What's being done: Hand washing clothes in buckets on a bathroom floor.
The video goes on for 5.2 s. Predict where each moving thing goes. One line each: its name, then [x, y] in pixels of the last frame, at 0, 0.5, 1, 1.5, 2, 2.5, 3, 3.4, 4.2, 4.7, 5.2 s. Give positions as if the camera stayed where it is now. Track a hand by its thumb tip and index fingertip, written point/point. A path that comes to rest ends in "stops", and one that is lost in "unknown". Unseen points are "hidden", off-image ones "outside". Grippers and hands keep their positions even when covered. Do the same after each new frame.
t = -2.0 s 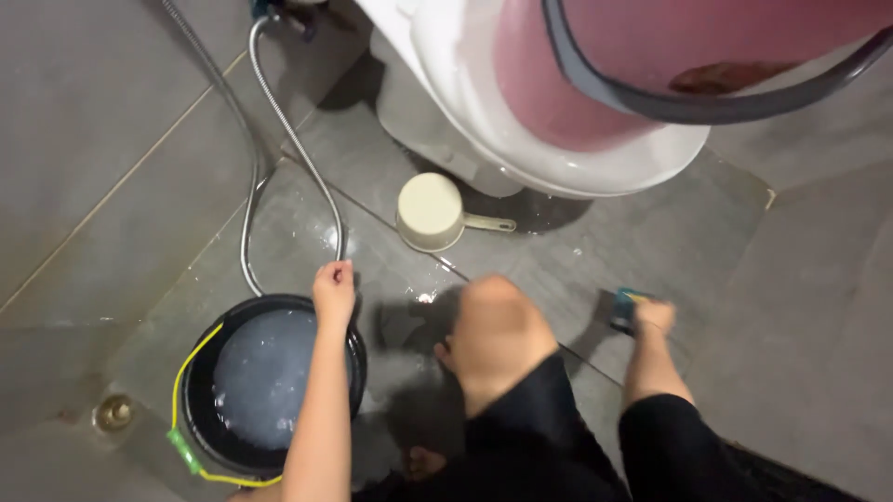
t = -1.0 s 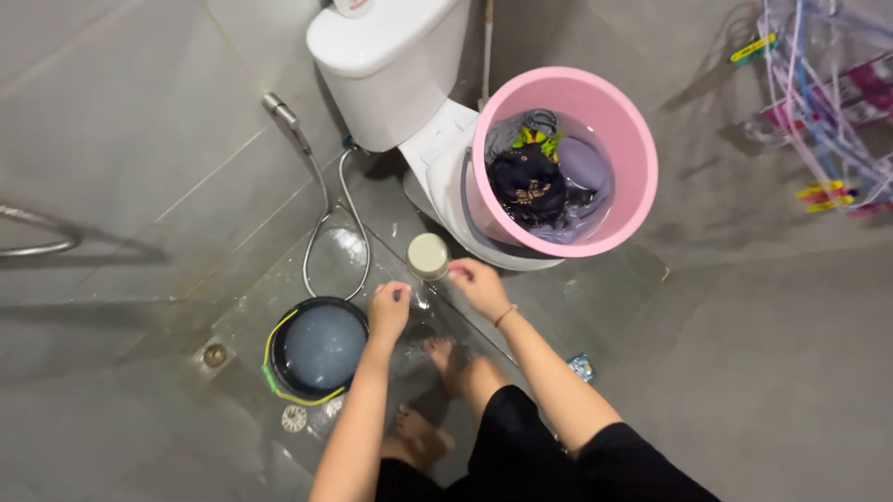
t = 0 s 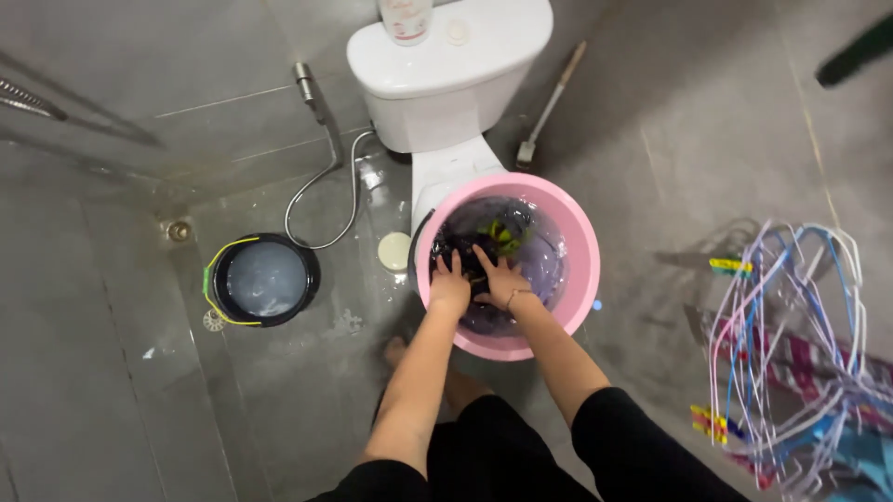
black garment with gold print: [467, 262] [475, 285] [464, 276] [471, 298] [618, 240] [497, 275] [505, 270] [512, 283] [489, 279] stops
left hand: [466, 282]/[462, 272] [460, 287]/[452, 272] [464, 299]/[460, 292] [489, 290]/[470, 288] [741, 277]/[683, 252] [486, 284]/[457, 245] [519, 293]/[525, 275] [497, 318]/[499, 284] [471, 253]/[479, 230] [445, 255]/[453, 246] [461, 236]/[490, 248]
right hand: [473, 300]/[474, 244] [475, 298]/[474, 248] [474, 305]/[472, 259] [475, 289]/[479, 263] [647, 182]/[659, 173] [509, 257]/[498, 246] [516, 279]/[497, 233] [538, 216]/[537, 208] [516, 263]/[513, 219] [489, 269]/[494, 258] [479, 340]/[474, 319]

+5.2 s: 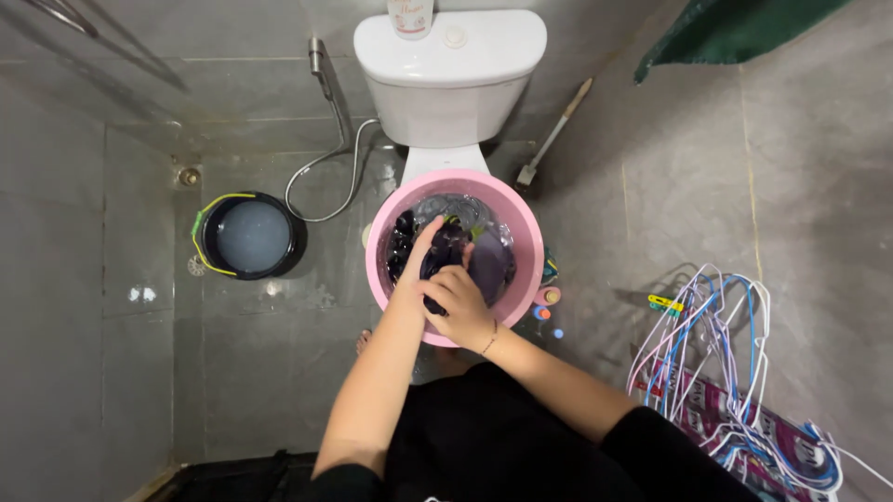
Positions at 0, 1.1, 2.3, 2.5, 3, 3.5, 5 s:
black garment with gold print: [444, 259] [442, 302] [456, 267] [449, 279] [451, 269] stops
left hand: [435, 218]/[459, 235] [430, 242]/[462, 248] [423, 267]/[431, 277] [411, 251]/[439, 258] [433, 256]/[435, 246] [414, 251]/[433, 257] [437, 243]/[450, 249]
right hand: [420, 301]/[419, 281] [441, 322]/[452, 299] [462, 281]/[474, 260] [456, 313]/[469, 291] [471, 269]/[477, 246] [464, 284]/[478, 258] [443, 272]/[451, 257]

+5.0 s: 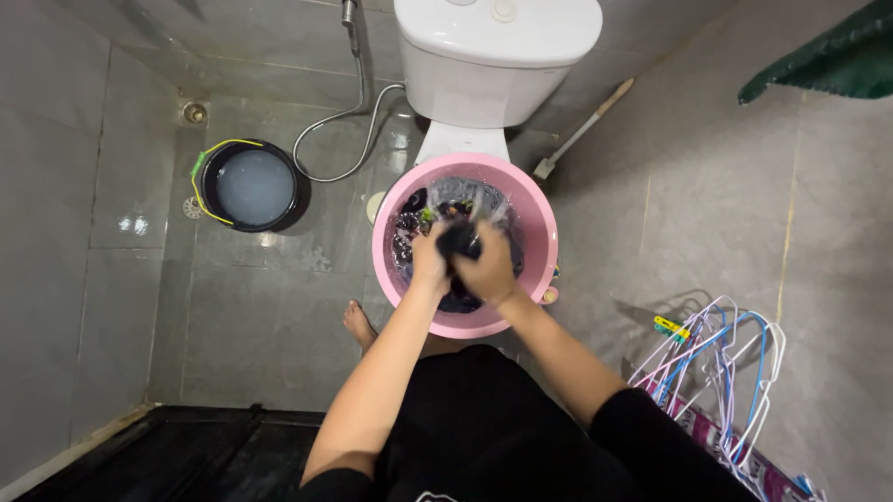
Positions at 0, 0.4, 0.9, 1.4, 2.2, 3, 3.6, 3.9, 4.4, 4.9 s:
black garment with gold print: [458, 251] [448, 234] [461, 263] [462, 244] [443, 271] [466, 256] [465, 248] [496, 244] [466, 237] [459, 241]
left hand: [443, 223]/[456, 231] [466, 232]/[459, 230] [450, 231]/[469, 237] [440, 217]/[443, 215] [440, 231]/[453, 235] [437, 230]/[447, 237] [445, 235]/[454, 236] [468, 255]/[475, 213] [459, 261]/[456, 223] [447, 297]/[440, 267]
right hand: [447, 256]/[457, 241] [456, 251]/[468, 182] [434, 315]/[444, 305] [481, 244]/[481, 202] [429, 310]/[431, 280] [474, 259]/[484, 240] [469, 242]/[478, 218] [521, 249]/[519, 218] [475, 263]/[485, 217] [457, 287]/[450, 265]

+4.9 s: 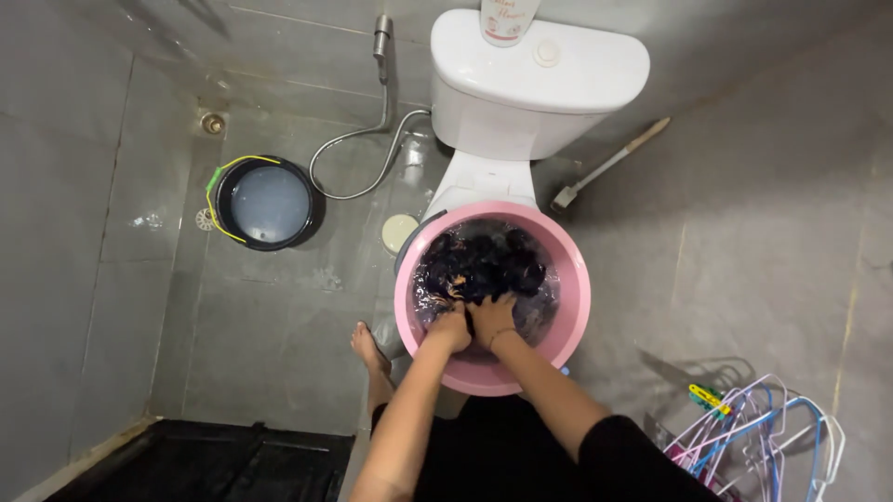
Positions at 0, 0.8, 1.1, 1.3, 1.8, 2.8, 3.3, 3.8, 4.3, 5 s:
black garment with gold print: [477, 273] [484, 277] [537, 309] [647, 384] [484, 277] [461, 266] [661, 396] [466, 280] [463, 262] [458, 264]
left hand: [462, 332]/[456, 298] [483, 316]/[476, 283] [526, 336]/[520, 294] [575, 452]/[566, 308] [482, 290]/[474, 250] [448, 309]/[435, 251] [567, 382]/[593, 271] [453, 308]/[444, 253] [434, 303]/[434, 278] [433, 300]/[428, 282]
right hand: [472, 320]/[466, 296] [498, 317]/[510, 253] [520, 364]/[576, 257] [600, 408]/[759, 338] [497, 285]/[502, 259] [476, 289]/[477, 259] [714, 488]/[751, 352] [478, 305]/[472, 246] [462, 284]/[444, 268] [473, 284]/[468, 248]

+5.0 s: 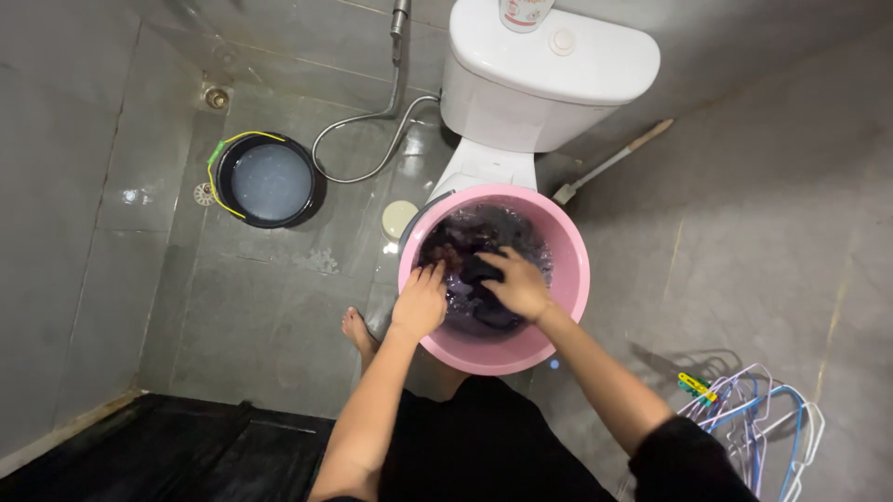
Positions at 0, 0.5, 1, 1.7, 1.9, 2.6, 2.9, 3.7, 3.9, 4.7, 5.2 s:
black garment with gold print: [472, 265] [624, 338] [486, 274] [472, 273] [488, 267] [545, 310] [503, 267] [496, 266] [496, 268] [502, 287] [510, 281]
left hand: [443, 299]/[439, 280] [446, 297]/[441, 281] [449, 301]/[445, 290] [451, 306]/[449, 296] [445, 273]/[444, 262] [411, 232]/[456, 226] [436, 243]/[469, 234] [467, 233]/[494, 233] [448, 236]/[475, 251] [451, 251]/[474, 245] [435, 242]/[475, 244]
right hand: [486, 286]/[482, 249] [703, 413]/[733, 297] [507, 293]/[515, 242] [481, 300]/[475, 262] [514, 288]/[514, 261] [655, 374]/[647, 323] [568, 256]/[573, 228] [508, 289]/[521, 254] [511, 287]/[510, 252] [527, 310]/[538, 277] [564, 307]/[566, 236]

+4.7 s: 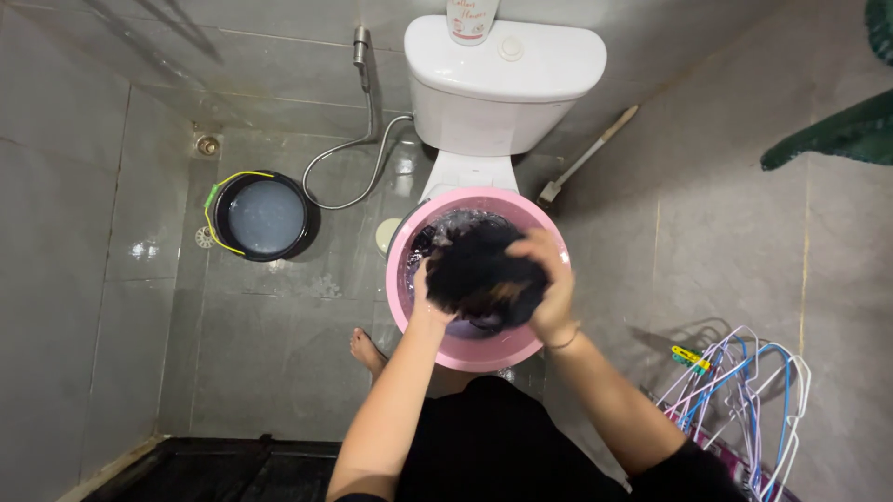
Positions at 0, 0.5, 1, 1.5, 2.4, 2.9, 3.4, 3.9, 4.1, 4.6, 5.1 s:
black garment with gold print: [484, 275] [492, 268] [498, 265] [498, 260] [494, 267] [516, 277] [488, 266] [481, 276] [475, 274] [475, 247] [326, 258]
left hand: [436, 250]/[457, 242] [419, 244]/[457, 240] [436, 244]/[450, 240] [433, 239]/[452, 235] [469, 257]/[452, 245] [523, 346]/[530, 317] [525, 343]/[555, 326] [549, 321]/[569, 314] [555, 319]/[570, 313] [479, 329]/[489, 322] [316, 289]/[302, 270]
right hand: [503, 287]/[510, 256] [540, 281]/[535, 218] [563, 245]/[539, 236] [573, 247]/[541, 234] [556, 240]/[514, 237] [519, 217]/[494, 236] [453, 229]/[456, 242] [435, 258]/[459, 251] [433, 257]/[461, 250] [446, 197]/[463, 207] [319, 241]/[326, 214]

